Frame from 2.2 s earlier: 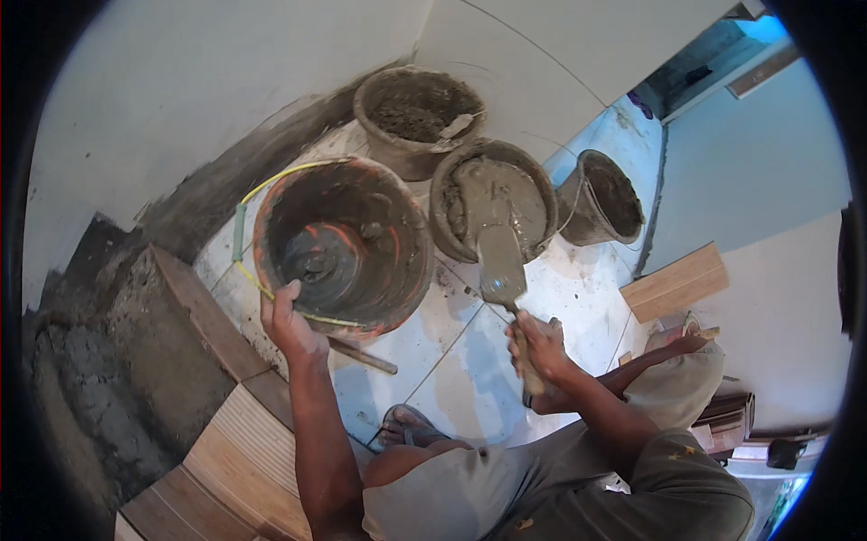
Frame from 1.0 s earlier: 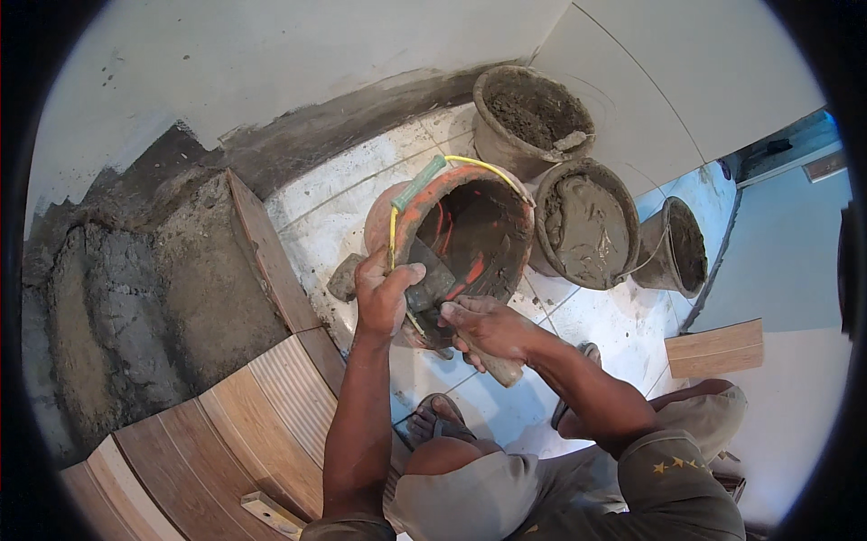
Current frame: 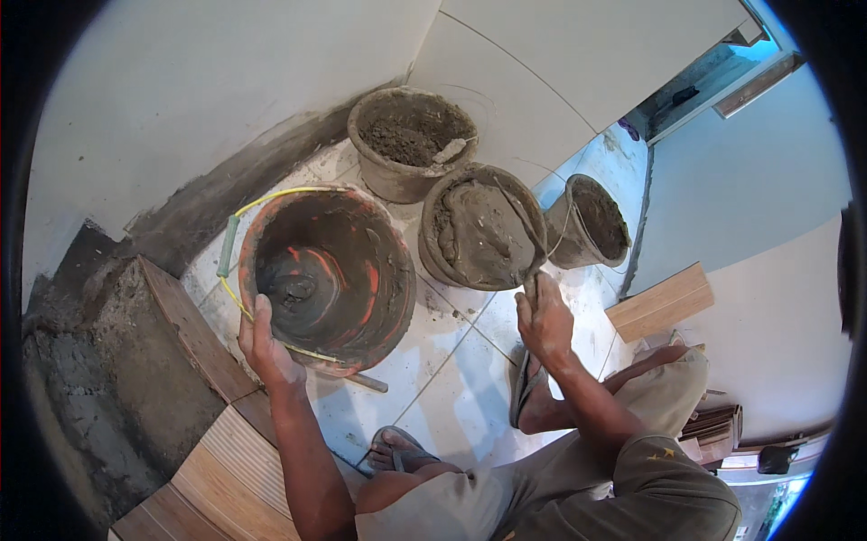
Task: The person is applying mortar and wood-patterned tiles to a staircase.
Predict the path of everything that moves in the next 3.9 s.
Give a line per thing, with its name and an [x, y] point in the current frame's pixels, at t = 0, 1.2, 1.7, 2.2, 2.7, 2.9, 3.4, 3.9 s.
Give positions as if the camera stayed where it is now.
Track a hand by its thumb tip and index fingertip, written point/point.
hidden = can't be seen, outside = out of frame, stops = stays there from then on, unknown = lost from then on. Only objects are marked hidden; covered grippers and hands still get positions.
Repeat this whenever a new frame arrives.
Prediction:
orange bucket with yellow handle: [327, 280] [338, 295] [338, 301] [341, 300] [338, 299] [331, 291] [322, 287] [330, 282]
wooden-handled mortar trowel: [528, 270] [419, 248] [380, 364] [388, 287] [346, 340] [338, 342] [493, 265] [499, 289]
left hand: [257, 301]/[249, 270] [284, 300]/[282, 275] [292, 299]/[301, 294] [298, 299]/[305, 295] [306, 305]/[311, 288] [292, 301]/[292, 282] [251, 301]/[248, 274] [253, 300]/[252, 278]
right hand: [517, 301]/[529, 288] [434, 269]/[444, 255] [395, 354]/[404, 382] [401, 308]/[416, 307] [352, 345]/[366, 364] [357, 345]/[351, 365] [483, 328]/[487, 309] [483, 340]/[498, 325]

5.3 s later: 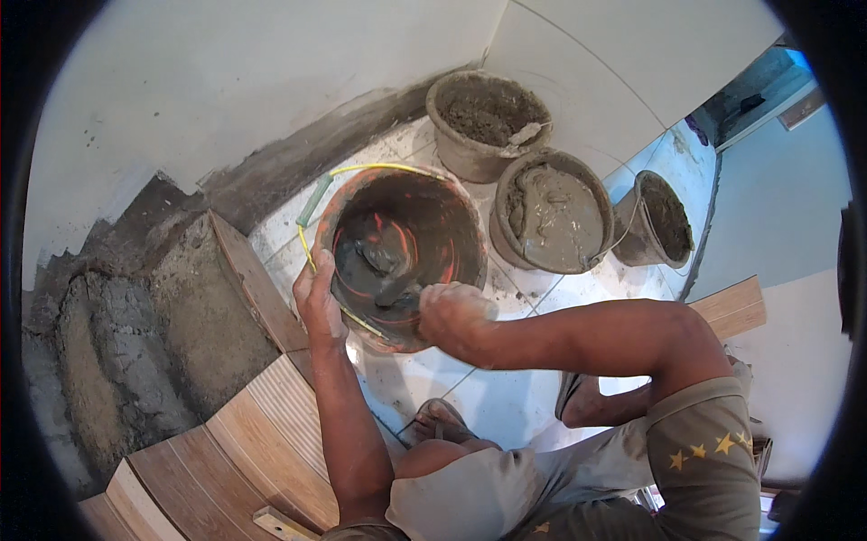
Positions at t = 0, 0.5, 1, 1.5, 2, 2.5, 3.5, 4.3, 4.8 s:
orange bucket with yellow handle: [400, 257] [424, 238] [412, 256] [417, 258] [423, 258] [418, 263] [420, 255] [404, 259] [401, 260]
wooden-handled mortar trowel: [404, 287] [430, 256] [412, 230] [417, 220] [446, 245] [439, 304] [420, 276] [449, 257] [415, 305]
left hand: [326, 250]/[330, 228] [332, 250]/[338, 229] [346, 255]/[349, 233] [352, 253]/[352, 229] [359, 252]/[357, 227] [356, 254]/[353, 231] [356, 253]/[354, 228] [404, 270]/[400, 249] [385, 270]/[384, 261]
right hand: [440, 313]/[446, 303] [406, 280]/[407, 273] [439, 263]/[442, 254] [457, 267]/[457, 257] [470, 286]/[471, 279] [461, 313]/[463, 312] [441, 312]/[443, 309] [456, 277]/[462, 268] [422, 307]/[437, 326]

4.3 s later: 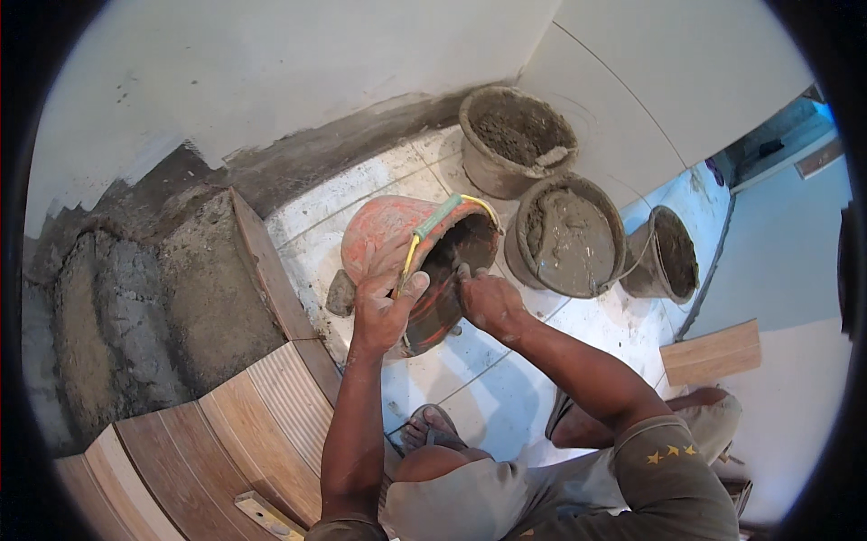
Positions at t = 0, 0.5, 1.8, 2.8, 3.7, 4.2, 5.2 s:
wooden-handled mortar trowel: [461, 268] [422, 310] [566, 284] [572, 303] [478, 253] [399, 283] [398, 246]
left hand: [420, 275]/[417, 254] [400, 273]/[400, 264] [321, 257]/[331, 242] [317, 257]/[331, 242] [355, 259]/[357, 237] [352, 256]/[356, 233] [338, 254]/[347, 235]
right hand: [465, 288]/[471, 280] [429, 313]/[441, 333] [534, 324]/[555, 318] [557, 333]/[546, 340] [493, 310]/[500, 288] [415, 328]/[422, 295] [415, 297]/[418, 286]

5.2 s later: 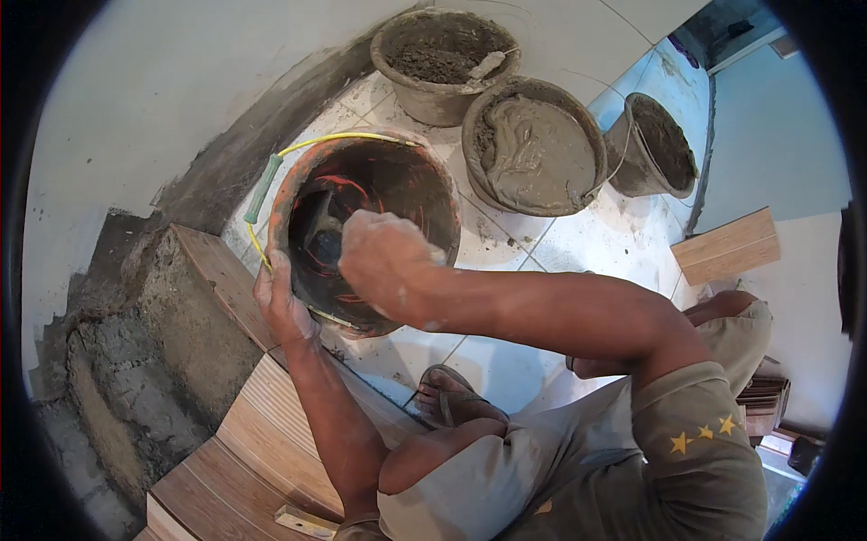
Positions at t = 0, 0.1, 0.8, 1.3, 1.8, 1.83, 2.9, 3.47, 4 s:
orange bucket with yellow handle: [363, 223] [361, 224] [365, 232] [367, 232] [376, 234] [375, 234] [379, 237] [378, 228] [351, 220]
wooden-handled mortar trowel: [336, 220] [328, 231] [359, 227] [368, 196] [402, 205] [402, 198] [406, 252] [388, 276] [564, 207]
left hand: [275, 253]/[282, 228] [273, 254]/[281, 228] [281, 253]/[283, 226] [291, 250]/[292, 222] [305, 246]/[309, 225] [305, 247]/[309, 226] [335, 246]/[341, 228] [317, 245]/[311, 221] [269, 255]/[275, 236]
right hand: [371, 269]/[372, 255] [370, 285]/[368, 265] [396, 272]/[393, 257] [405, 238]/[407, 232] [435, 259]/[437, 250] [432, 248]/[434, 240] [452, 283]/[447, 272] [423, 328]/[411, 310] [552, 278]/[547, 247]

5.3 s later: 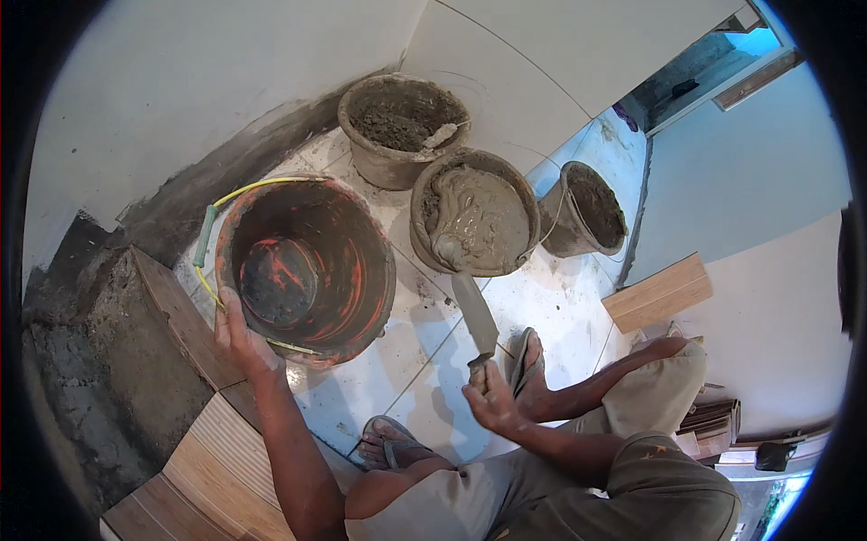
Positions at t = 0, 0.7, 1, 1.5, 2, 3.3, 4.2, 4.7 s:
orange bucket with yellow handle: [305, 270] [302, 272] [302, 283] [305, 282] [305, 284] [304, 291] [311, 293] [333, 294]
wooden-handled mortar trowel: [481, 335] [476, 267] [535, 195] [500, 278] [483, 316] [381, 249] [328, 227] [353, 362]
left hand: [223, 294]/[228, 276] [217, 299]/[225, 278] [206, 302]/[220, 279] [207, 305]/[222, 276] [211, 302]/[224, 281] [213, 301]/[226, 277] [261, 296]/[259, 275] [299, 306]/[301, 301]
right hand: [469, 386]/[478, 371] [510, 295]/[519, 288] [547, 225]/[554, 223] [510, 298]/[495, 312] [488, 346]/[482, 359] [444, 293]/[429, 272] [381, 261]/[370, 240] [365, 381]/[361, 371]

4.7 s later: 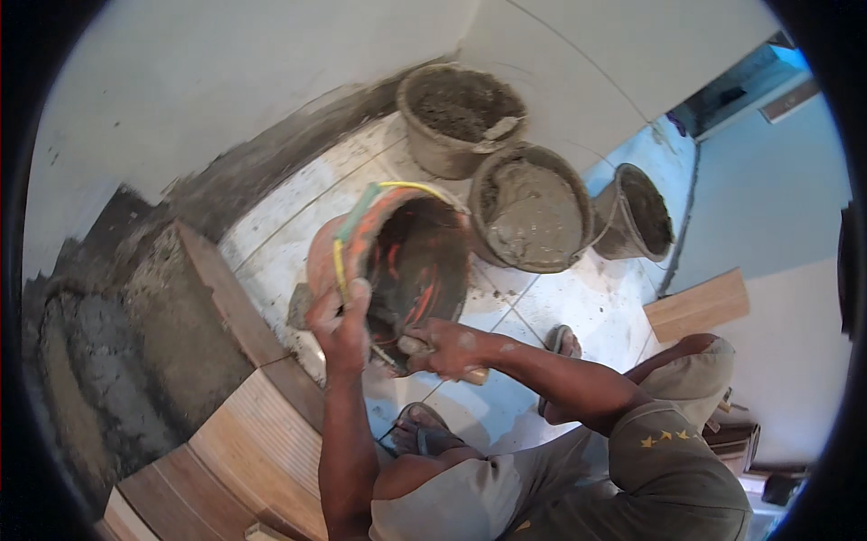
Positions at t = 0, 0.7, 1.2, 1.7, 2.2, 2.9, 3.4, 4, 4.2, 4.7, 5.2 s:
orange bucket with yellow handle: [393, 275] [381, 267] [378, 267] [380, 266] [333, 255] [726, 210] [692, 173] [660, 177] stops
wooden-handled mortar trowel: [404, 344] [545, 281] [524, 297] [542, 298] [641, 186] [689, 296] [645, 321] [666, 298] [677, 293] [653, 294] [647, 279]
grey mortar-coated bucket: [633, 214] [633, 214] [633, 214] [633, 214] [633, 214] [633, 214] [633, 214] [633, 214] [633, 215] [643, 260] [642, 274]
left hand: [358, 284]/[359, 279] [300, 278]/[304, 258] [298, 279]/[298, 258] [294, 277]/[298, 256] [217, 308]/[236, 272] [707, 105]/[701, 109] [675, 140]/[666, 145] [622, 227]/[603, 218] [620, 228]/[607, 226] [632, 255]/[621, 252] [633, 268]/[625, 259]
right hand: [414, 364]/[410, 354] [517, 316]/[535, 311] [501, 335]/[515, 324] [541, 355]/[553, 349] [649, 252]/[654, 236] [667, 305]/[662, 312] [631, 333]/[633, 341] [650, 310]/[650, 312] [661, 307]/[660, 308] [661, 322]/[661, 328] [648, 309]/[646, 305]

